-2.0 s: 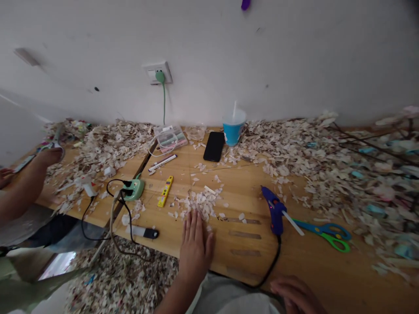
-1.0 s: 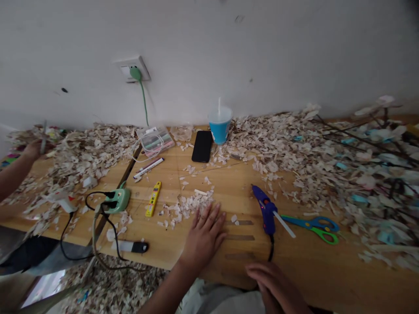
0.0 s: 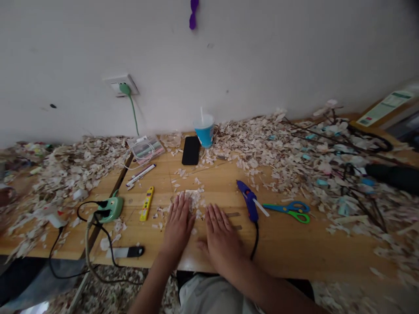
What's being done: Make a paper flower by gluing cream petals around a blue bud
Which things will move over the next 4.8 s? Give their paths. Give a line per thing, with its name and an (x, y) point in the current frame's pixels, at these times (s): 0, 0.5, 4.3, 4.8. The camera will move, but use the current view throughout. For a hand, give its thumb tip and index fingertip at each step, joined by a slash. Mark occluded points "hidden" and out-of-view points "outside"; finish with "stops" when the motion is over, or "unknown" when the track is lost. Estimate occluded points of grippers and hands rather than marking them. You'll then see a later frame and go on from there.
left hand: (193, 215)/(190, 197) (195, 211)/(190, 193) (170, 224)/(171, 207) (170, 225)/(170, 209)

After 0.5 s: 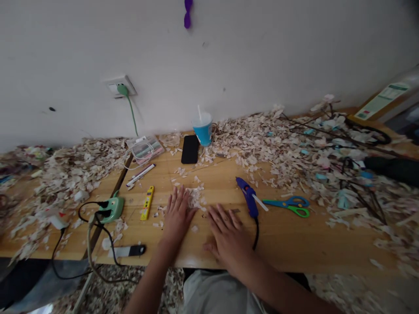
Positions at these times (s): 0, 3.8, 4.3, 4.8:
left hand: (194, 209)/(189, 192) (170, 222)/(171, 206) stops

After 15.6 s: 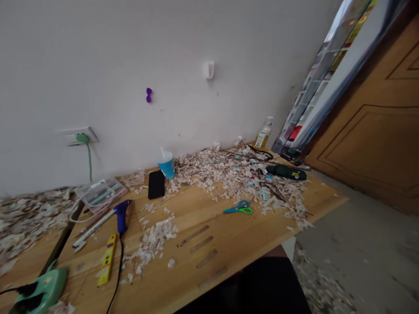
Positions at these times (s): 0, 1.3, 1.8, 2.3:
blue and green scissors: (239, 208) (238, 214) (184, 190) (195, 185)

